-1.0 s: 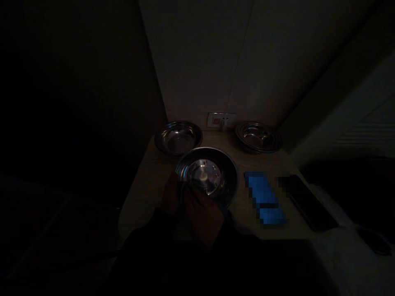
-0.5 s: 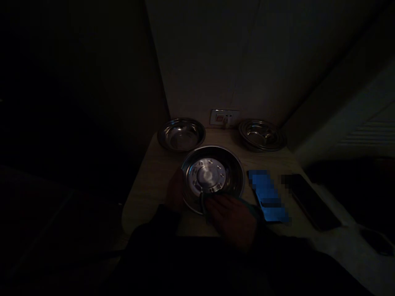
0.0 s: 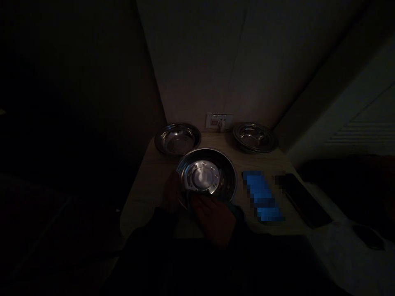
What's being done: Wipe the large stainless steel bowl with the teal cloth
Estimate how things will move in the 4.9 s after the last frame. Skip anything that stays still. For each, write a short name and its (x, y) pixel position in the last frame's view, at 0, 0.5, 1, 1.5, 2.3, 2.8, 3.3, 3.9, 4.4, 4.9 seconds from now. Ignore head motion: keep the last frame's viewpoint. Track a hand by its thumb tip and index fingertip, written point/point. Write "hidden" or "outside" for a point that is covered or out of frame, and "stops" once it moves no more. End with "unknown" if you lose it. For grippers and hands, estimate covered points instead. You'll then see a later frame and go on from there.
teal cloth: (205, 205) (211, 206) (209, 207) (221, 205) (204, 203) (212, 204) (203, 203) (204, 202) (219, 205) (197, 201)
right hand: (197, 210)/(190, 199) (204, 211)/(196, 202) (199, 213)/(193, 202) (208, 217)/(204, 203) (190, 211)/(186, 196) (201, 213)/(193, 201) (194, 211)/(188, 197) (195, 208)/(189, 197) (210, 212)/(202, 204) (186, 205)/(180, 193)

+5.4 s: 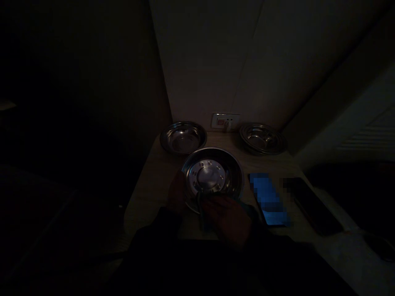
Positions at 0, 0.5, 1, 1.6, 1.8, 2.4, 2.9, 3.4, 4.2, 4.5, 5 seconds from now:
teal cloth: (217, 208) (215, 208) (215, 207) (213, 206) (208, 201) (209, 200) (212, 202) (215, 203) (211, 200) (207, 198) (202, 186)
right hand: (208, 214)/(199, 204) (204, 214)/(197, 202) (205, 213)/(198, 201) (200, 210)/(195, 196) (197, 204)/(193, 189) (198, 200)/(194, 187) (202, 204)/(197, 192) (206, 206)/(202, 195) (200, 203)/(196, 191) (197, 200)/(193, 187) (194, 189)/(191, 175)

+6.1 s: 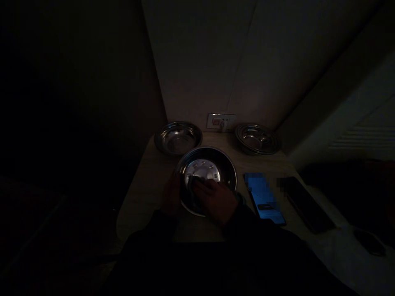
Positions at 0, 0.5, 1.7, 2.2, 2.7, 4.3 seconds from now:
teal cloth: (203, 192) (217, 202) (216, 212) (223, 211) (198, 205) (198, 205)
right hand: (200, 196)/(191, 187) (213, 207)/(205, 200) (209, 222)/(202, 207) (218, 218)/(210, 207) (188, 208)/(183, 195) (188, 212)/(184, 195)

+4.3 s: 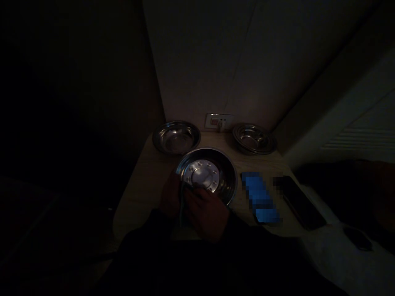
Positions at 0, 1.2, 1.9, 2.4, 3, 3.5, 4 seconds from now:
teal cloth: (195, 204) (205, 211) (204, 208) (196, 201) (199, 204) (217, 208) (193, 205)
right hand: (185, 210)/(181, 193) (197, 215)/(193, 203) (194, 215)/(190, 199) (185, 209)/(182, 194) (188, 212)/(184, 196) (208, 217)/(204, 207) (182, 214)/(180, 193)

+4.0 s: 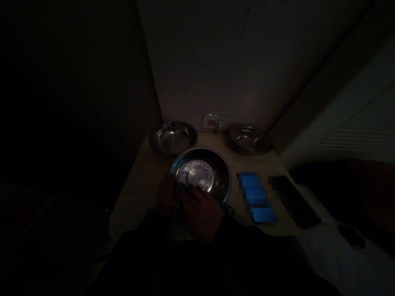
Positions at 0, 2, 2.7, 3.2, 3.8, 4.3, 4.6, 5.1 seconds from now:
teal cloth: (190, 205) (206, 205) (211, 207) (190, 203) (212, 204) (211, 202) (200, 198) (210, 204)
right hand: (179, 214)/(177, 194) (193, 215)/(191, 197) (200, 219)/(196, 202) (177, 212)/(175, 194) (199, 212)/(195, 203) (198, 215)/(197, 197) (185, 208)/(184, 188) (198, 215)/(195, 197)

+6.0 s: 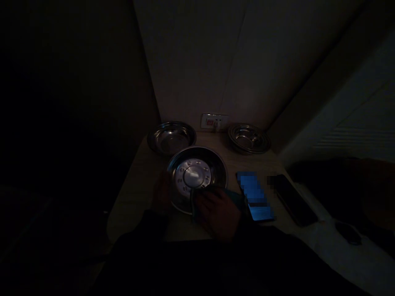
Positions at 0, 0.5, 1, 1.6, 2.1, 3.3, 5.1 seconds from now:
teal cloth: (209, 204) (211, 205) (205, 206) (190, 192) (199, 193) (196, 175) (199, 204)
right hand: (194, 216)/(192, 199) (199, 212)/(192, 203) (191, 214)/(189, 199) (173, 205)/(174, 183) (186, 201)/(185, 182) (192, 183)/(190, 168) (191, 212)/(184, 196)

